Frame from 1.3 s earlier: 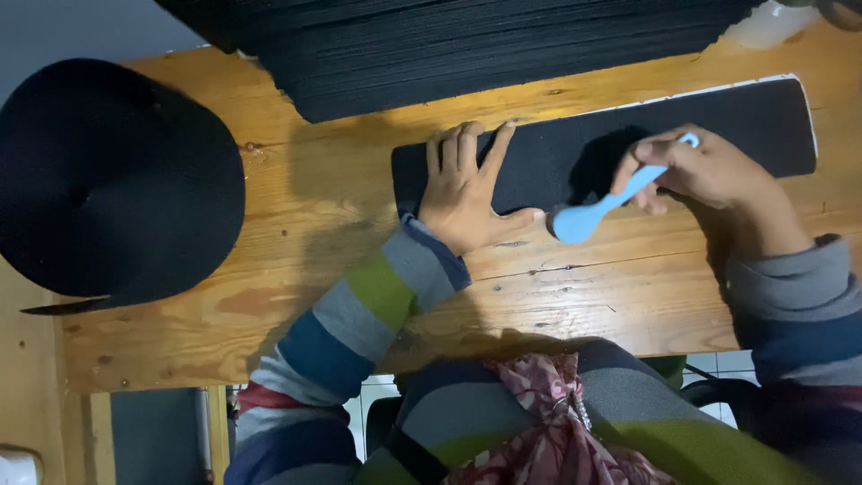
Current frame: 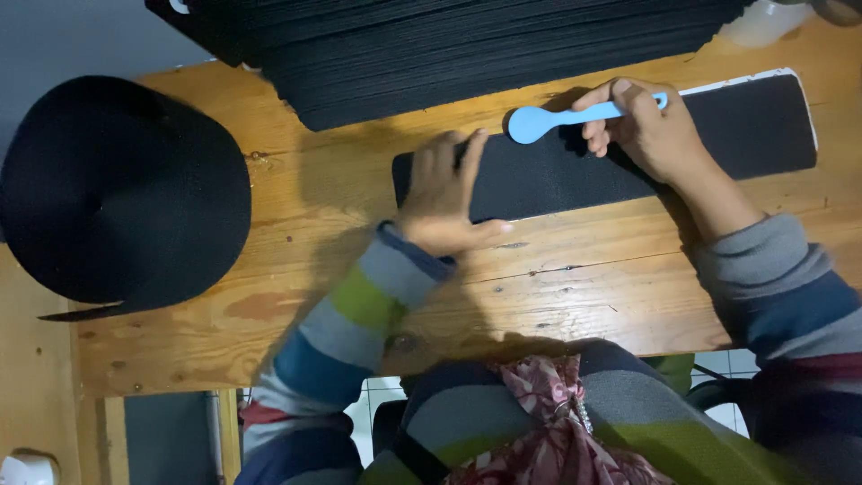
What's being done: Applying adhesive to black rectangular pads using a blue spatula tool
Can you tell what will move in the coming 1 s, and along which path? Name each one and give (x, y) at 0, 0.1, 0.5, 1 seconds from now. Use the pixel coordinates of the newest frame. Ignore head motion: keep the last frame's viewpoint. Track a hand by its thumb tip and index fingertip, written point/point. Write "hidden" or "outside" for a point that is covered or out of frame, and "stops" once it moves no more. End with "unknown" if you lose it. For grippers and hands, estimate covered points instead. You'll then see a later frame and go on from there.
light blue plastic spatula: (582, 115) (584, 115) (583, 144) (567, 118)
left hand: (505, 228)/(483, 132) (483, 229)/(455, 137) (465, 229)/(434, 141) (465, 231)/(435, 141)
right hand: (614, 85)/(577, 108) (615, 82)/(578, 108) (607, 108)/(575, 139) (597, 86)/(562, 112)

